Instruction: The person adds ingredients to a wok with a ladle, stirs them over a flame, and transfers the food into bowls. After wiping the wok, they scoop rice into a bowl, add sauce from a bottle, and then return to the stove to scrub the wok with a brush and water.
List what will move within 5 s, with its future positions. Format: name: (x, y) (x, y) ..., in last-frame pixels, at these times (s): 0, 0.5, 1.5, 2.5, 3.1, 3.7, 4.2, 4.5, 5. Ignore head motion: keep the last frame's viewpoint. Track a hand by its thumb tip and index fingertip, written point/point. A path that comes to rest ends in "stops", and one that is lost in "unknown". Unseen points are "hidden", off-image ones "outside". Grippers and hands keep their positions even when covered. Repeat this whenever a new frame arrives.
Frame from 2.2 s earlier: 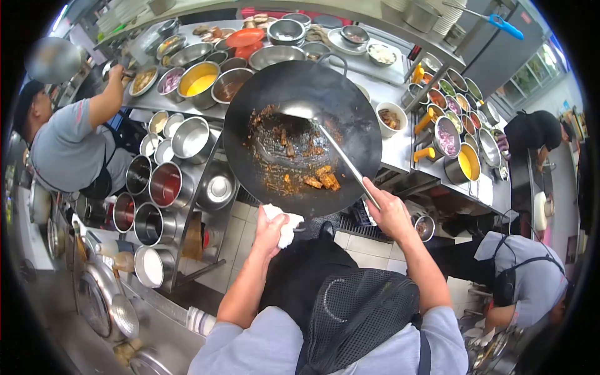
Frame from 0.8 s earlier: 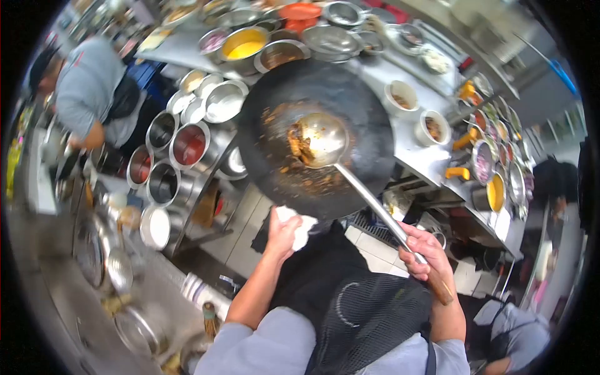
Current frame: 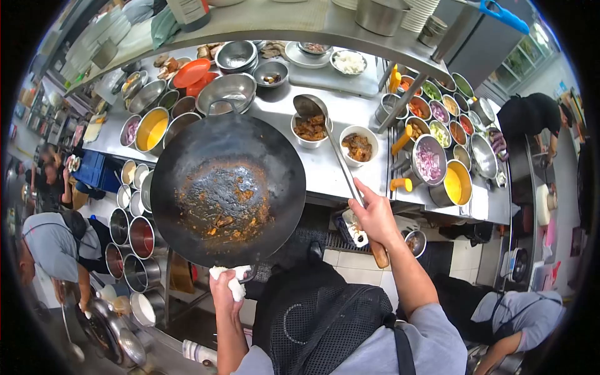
large black wok: (228, 189) (231, 190) (216, 199) (201, 213) (188, 217) (206, 233) (229, 227) (244, 219) (260, 219)
long steel ladle with wooden handle: (341, 164) (348, 163) (277, 237) (277, 230) (277, 236) (241, 292) (254, 277) (345, 249) (375, 212)
white cloth: (232, 279) (234, 280) (218, 284) (223, 296) (220, 302) (226, 310) (229, 314) (237, 309) (247, 308)
left hand: (230, 271)/(225, 266) (231, 269)/(226, 265) (217, 275)/(212, 265) (221, 287)/(214, 278) (220, 293)/(202, 279) (228, 302)/(212, 294) (230, 305)/(217, 291) (235, 301)/(229, 293) (249, 299)/(242, 288)
right hand: (353, 201)/(357, 180) (356, 199)/(362, 178) (341, 262)/(312, 254) (314, 280)/(308, 256) (307, 277)/(304, 249) (280, 317)/(274, 298) (304, 308)/(288, 289) (368, 292)/(364, 265) (370, 240)/(381, 222)

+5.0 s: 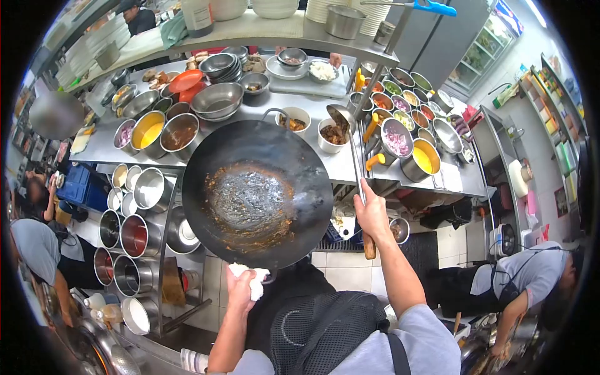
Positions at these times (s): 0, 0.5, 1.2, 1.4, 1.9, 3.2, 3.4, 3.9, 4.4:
large black wok: (257, 194) (281, 185) (263, 190) (230, 224) outside outside stops
long steel ladle with wooden handle: (357, 171) (350, 172) (328, 215) (285, 243) (219, 356) outside outside outside outside
white cloth: (251, 278) (263, 274) (244, 276) (234, 312) outside outside stops
left hand: (252, 270)/(244, 261) (267, 265)/(256, 250) (242, 267)/(242, 264) (227, 305)/(226, 298) outside outside outside outside outside
right hand: (358, 195)/(364, 180) (346, 193)/(355, 177) (352, 261)/(359, 250) (335, 257)/(334, 244) (239, 323)/(226, 320) outside outside outside outside

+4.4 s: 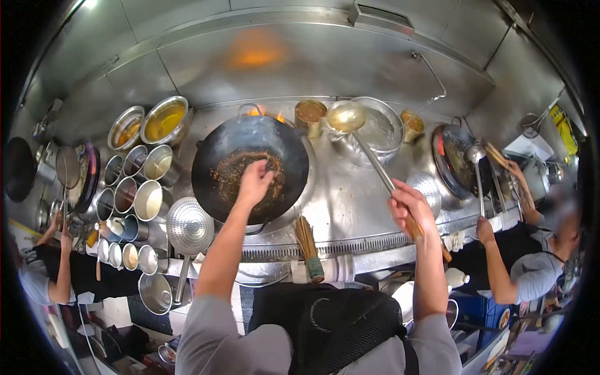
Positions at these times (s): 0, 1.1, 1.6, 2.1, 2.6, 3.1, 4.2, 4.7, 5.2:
long steel ladle with wooden handle: (377, 167) (389, 166) (384, 155) (390, 159) (308, 192) (196, 217) (160, 220) (182, 214) (180, 211)
bamboo wok brush: (308, 248) (308, 248) (308, 248) (308, 248) (308, 248) (307, 244) (248, 174) (258, 155) (250, 138)
left hand: (271, 170)/(264, 159) (273, 194)/(269, 191) (241, 198)/(239, 189) (202, 266)/(196, 258) (272, 228)/(263, 227) (195, 234)/(184, 226) (161, 231)/(154, 229) (157, 236)/(152, 237) (151, 233)/(149, 237)
right hand: (397, 189)/(392, 179) (413, 187)/(406, 178) (395, 194)/(396, 174) (403, 164)/(403, 166) (336, 204)/(330, 196) (301, 255)/(306, 232) (237, 175)/(242, 169) (264, 164)/(258, 145) (253, 164)/(252, 144)

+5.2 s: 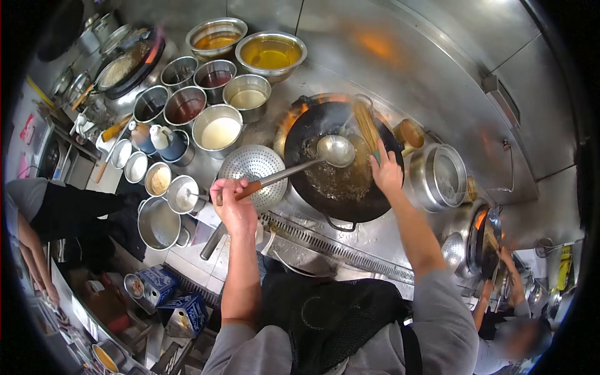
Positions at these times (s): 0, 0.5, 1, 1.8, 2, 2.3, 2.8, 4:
long steel ladle with wooden handle: (289, 172) (297, 173) (306, 176) (310, 187) (308, 187) (315, 193) (315, 188) (328, 188)
bamboo wok brush: (368, 131) (342, 157) (354, 177) (345, 164) (324, 178) (323, 191) (390, 141) (371, 155)
left hand: (231, 179)/(225, 181) (243, 177)/(236, 178) (279, 182)/(267, 175) (271, 213)/(267, 202) (278, 212)/(273, 199) (284, 218)/(293, 224) (280, 223)/(280, 208) (302, 225)/(304, 226)
right hand: (368, 160)/(376, 141) (358, 175)/(364, 155) (368, 189)/(367, 176) (353, 185)/(358, 173) (339, 201)/(343, 180) (350, 215)/(347, 191) (397, 158)/(404, 144) (376, 183)/(387, 165)

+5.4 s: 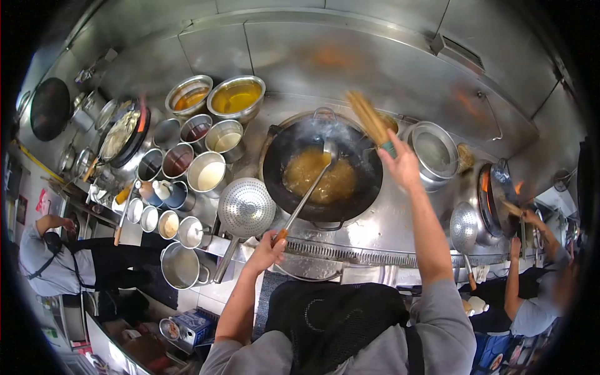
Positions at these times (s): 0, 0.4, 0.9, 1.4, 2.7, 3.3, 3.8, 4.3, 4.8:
long steel ladle with wooden handle: (306, 197) (327, 190) (353, 187) (383, 189) (374, 219) stops
white cloth: hidden hidden hidden hidden (248, 248) (265, 250) (298, 241) (313, 229) (310, 228)
bamboo wok brush: (372, 124) (427, 90) (479, 85) (462, 154) (322, 163) (297, 165) (310, 188) (344, 165) (339, 154)
left hand: (285, 241)/(280, 235) (293, 250)/(289, 238) (307, 263)/(313, 248) (322, 259)/(319, 246) (246, 260)/(235, 248) (269, 252)/(257, 241) (279, 227)/(298, 226) (314, 219)/(306, 218) (309, 219)/(309, 216)
right hand: (381, 149)/(391, 127) (427, 127)/(445, 103) (490, 128)/(497, 98) (478, 178)/(479, 155) (328, 181)/(332, 165) (305, 181)/(311, 167) (324, 186)/(322, 181) (353, 176)/(350, 162) (347, 170)/(347, 153)

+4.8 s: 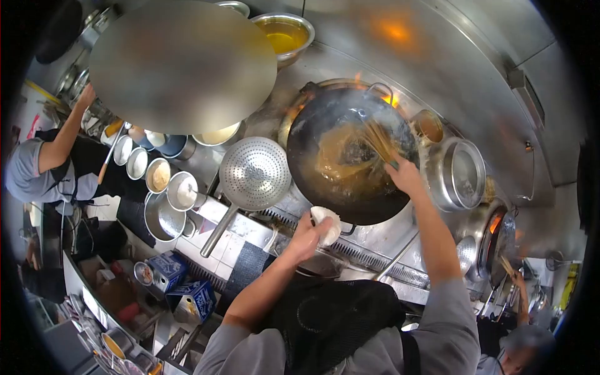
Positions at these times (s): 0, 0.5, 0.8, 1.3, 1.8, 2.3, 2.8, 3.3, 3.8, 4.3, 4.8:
bamboo wok brush: (381, 145) (373, 197) (332, 172) (337, 128) (375, 162) (383, 153) (360, 201) (332, 178) (336, 168) (351, 146) (399, 171)
right hand: (383, 166)/(389, 147) (400, 204)/(394, 190) (346, 195)/(348, 175) (341, 153)/(349, 141) (383, 173)/(382, 156) (386, 168)/(391, 151) (383, 216)/(381, 197) (347, 198)/(349, 182) (348, 185)/(353, 170) (353, 161)/(361, 147) (399, 188)/(406, 174)

